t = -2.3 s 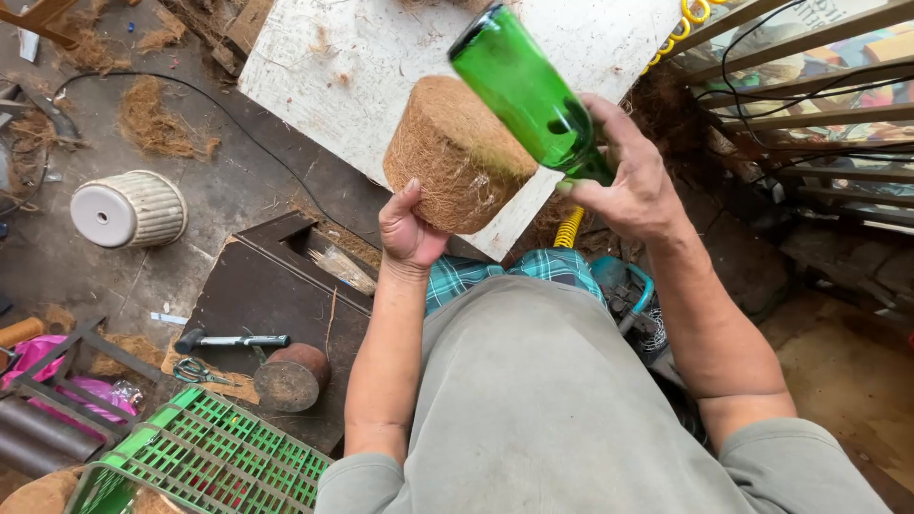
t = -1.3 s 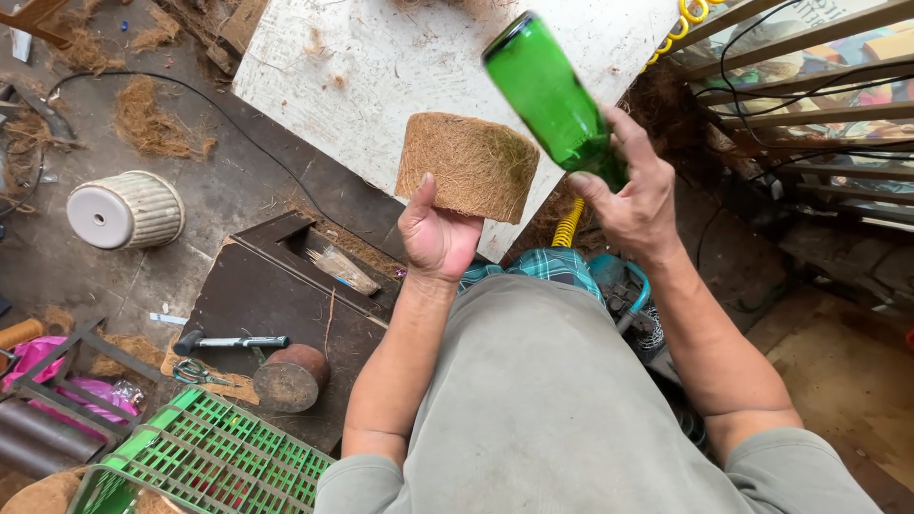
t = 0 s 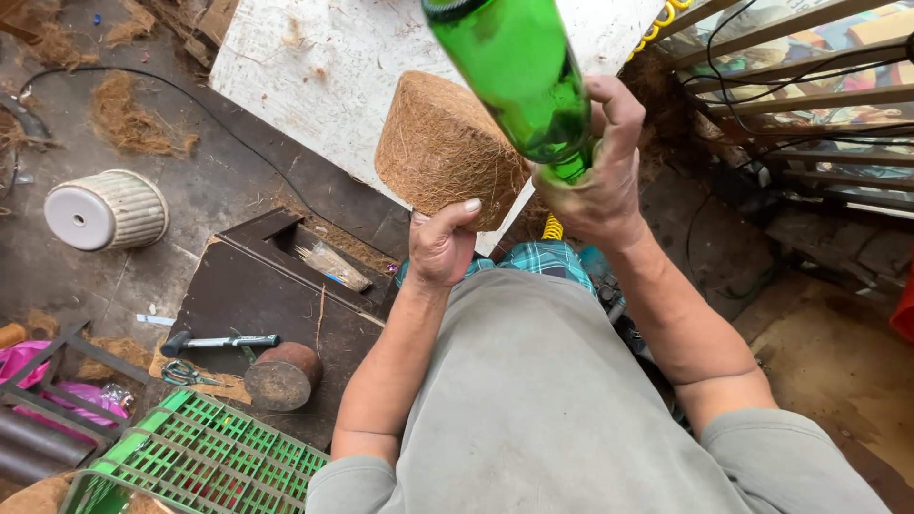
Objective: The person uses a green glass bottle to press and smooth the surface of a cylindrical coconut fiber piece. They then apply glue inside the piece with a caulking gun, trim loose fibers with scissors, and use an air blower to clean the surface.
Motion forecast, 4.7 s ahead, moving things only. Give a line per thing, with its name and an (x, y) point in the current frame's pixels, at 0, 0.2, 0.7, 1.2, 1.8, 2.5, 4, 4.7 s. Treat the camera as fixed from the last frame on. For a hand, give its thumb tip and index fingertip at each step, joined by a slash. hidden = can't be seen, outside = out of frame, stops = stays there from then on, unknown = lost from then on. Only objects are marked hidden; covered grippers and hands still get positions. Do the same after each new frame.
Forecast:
coconut fiber pot: (447, 150) (446, 151) (458, 156) (456, 149) (460, 152) (473, 153) (429, 146) (429, 146)
green glass bottle: (517, 74) (506, 80) (520, 78) (551, 72) (539, 75) (541, 76) (551, 71) (520, 64)
left hand: (477, 205)/(463, 191) (478, 207)/(465, 185) (485, 206)/(470, 169) (468, 195)/(473, 198) (479, 199)/(473, 195) (488, 195)/(473, 157) (372, 183)/(367, 171) (389, 199)/(393, 200)
right hand: (533, 153)/(588, 90) (535, 154)/(582, 95) (556, 148)/(589, 90) (543, 142)/(607, 78) (532, 145)/(595, 77) (552, 158)/(588, 76) (562, 75)/(587, 46) (541, 37)/(550, 17)

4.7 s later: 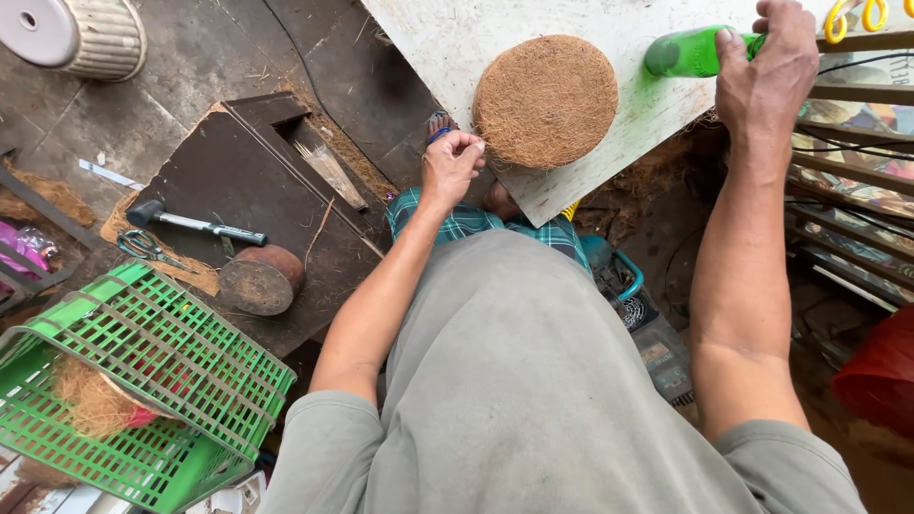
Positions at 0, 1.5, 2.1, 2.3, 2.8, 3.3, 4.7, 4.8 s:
coconut fiber pot: (544, 101) (544, 101) (544, 101) (544, 101) (544, 101) (544, 101) (535, 133) (553, 129)
green glass bottle: (695, 53) (706, 53) (706, 53) (706, 53) (701, 80) (656, 123) (627, 128) (670, 94)
left hand: (480, 144)/(483, 146) (442, 141)/(448, 146) (389, 132)/(384, 98) (422, 98)/(425, 102) (457, 78)/(447, 99) (473, 89)/(470, 73) (523, 157)/(535, 118) (525, 161)/(537, 121)
right hand: (728, 31)/(757, 15) (483, 150)/(473, 124) (725, 99)/(737, 85) (765, 47)/outside (727, 103)/(741, 102) (627, 168)/(638, 156) (641, 206)/(690, 132) (680, 176)/(691, 111)

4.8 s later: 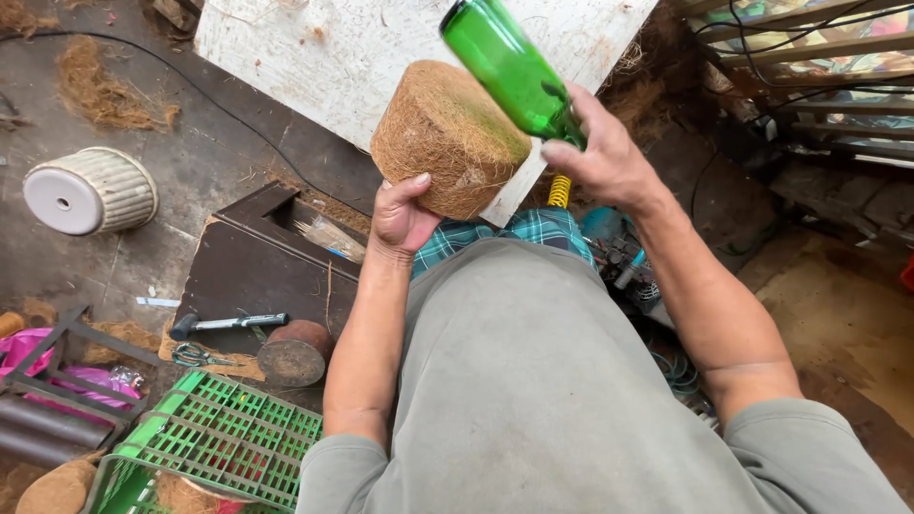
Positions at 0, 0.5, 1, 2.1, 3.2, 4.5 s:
coconut fiber pot: (448, 140) (438, 149) (427, 167) (451, 198) (464, 184) (279, 190)
green glass bottle: (514, 74) (473, 121) (523, 94) (481, 179) (516, 136) (262, 154)
left hand: (427, 179)/(429, 139) (414, 194)/(420, 153) (329, 189)/(391, 140) (369, 216)/(399, 180) (392, 213)/(420, 186) (246, 206)/(267, 174)
right hand: (541, 147)/(545, 80) (530, 178)/(521, 117) (573, 137)/(556, 102) (541, 238)/(520, 181) (587, 164)/(563, 148) (322, 203)/(296, 160)

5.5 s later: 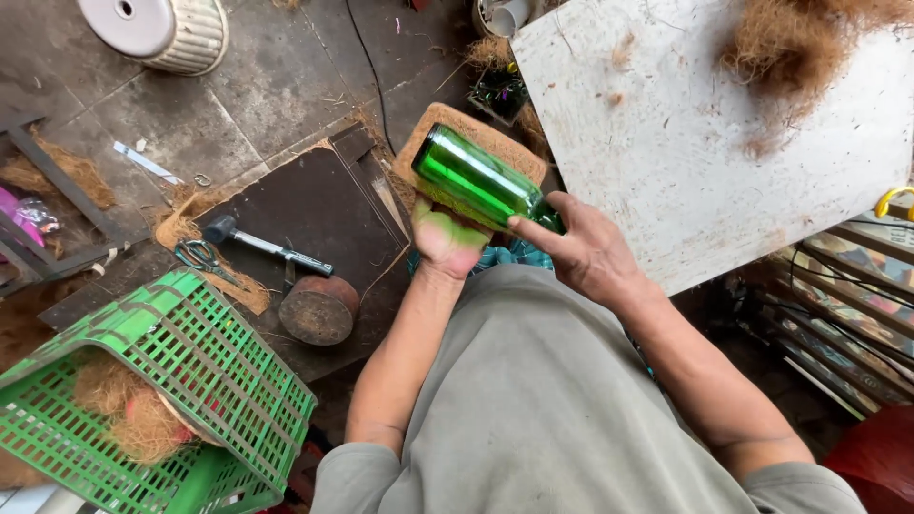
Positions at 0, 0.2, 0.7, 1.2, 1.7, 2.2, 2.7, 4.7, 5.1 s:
coconut fiber pot: (468, 167) (458, 159) (398, 60) (305, 7) (188, 8) (113, 157) (220, 185) (302, 208) (302, 208)
green glass bottle: (483, 178) (502, 173) outside outside outside outside (183, 288) (241, 285) (213, 263)
left hand: (431, 180)/(457, 158) (409, 167)/(442, 146) (341, 81)/(376, 59) (280, 61)/(296, 44) (196, 112)/(194, 98) (190, 204)/(185, 228) (247, 150)/(276, 187) (243, 140)/(246, 147) (172, 154)/(199, 167)
right hand: (550, 230)/(520, 218) (552, 227)/(556, 162) (521, 38)/(508, 42) outside outside (2, 118)/(2, 115) (167, 261)/(162, 262) (232, 309)/(228, 312) (199, 281)/(191, 303)

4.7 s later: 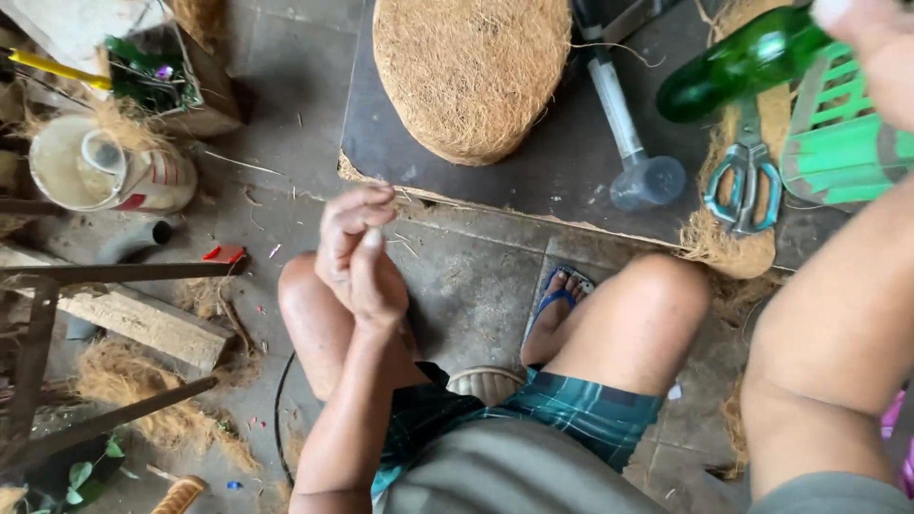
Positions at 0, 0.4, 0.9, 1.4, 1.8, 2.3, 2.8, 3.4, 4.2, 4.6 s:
green glass bottle: (745, 63) (736, 82) stops
left hand: (375, 232)/(389, 220) (511, 319)/(498, 257) (555, 329)/(480, 241) (525, 329)/(513, 242) (527, 316)/(495, 235) (513, 322)/(456, 233) (513, 343)/(463, 252) (520, 356)/(482, 230) (516, 336)/(494, 244) (493, 168)/(395, 93)
right hand: outside/(841, 18) (824, 26)/outside (557, 372)/(546, 294) (523, 333)/(489, 356) (502, 347)/(488, 334) (468, 362)/(473, 302) (564, 301)/(540, 204) (533, 324)/(512, 270) (603, 251)/(583, 179) (669, 224)/(705, 192)

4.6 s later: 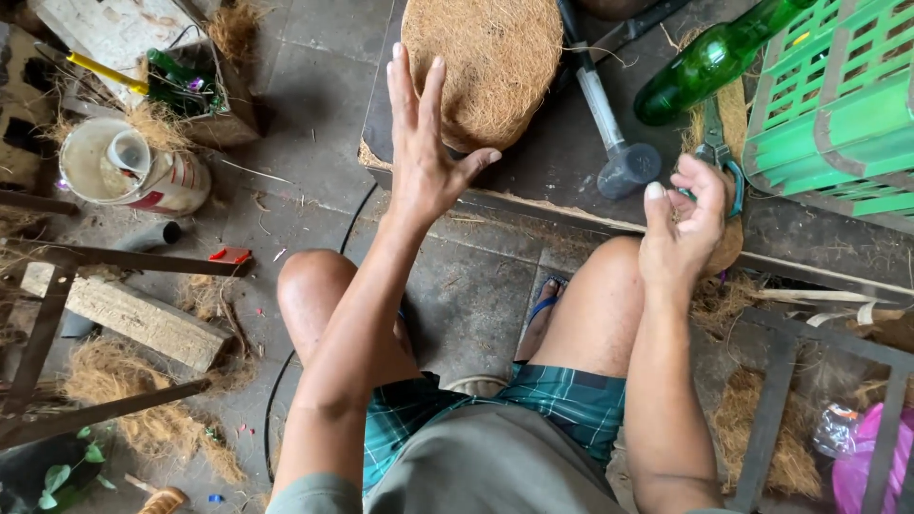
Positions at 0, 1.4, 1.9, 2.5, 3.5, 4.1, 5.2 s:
coconut fiber pot: (481, 67) (457, 110) (451, 121) (391, 100) (493, 80) (509, 80) (511, 74)
rubber mallet: (603, 114) (603, 114) (595, 110) (725, 253) (522, 33) (487, 35) (472, 39)
left hand: (506, 144)/(433, 66) (402, 181)/(458, 170) (465, 227)/(363, 166) (303, 140)/(363, 119) (508, 195)/(410, 101) (513, 179)/(428, 94) (506, 174)/(421, 75)
right hand: (657, 189)/(686, 160) (666, 121)/(644, 109) (592, 146)/(609, 137) (717, 279)/(690, 237) (505, 37)/(516, 7) (467, 57)/(469, 49) (458, 68)/(458, 47)

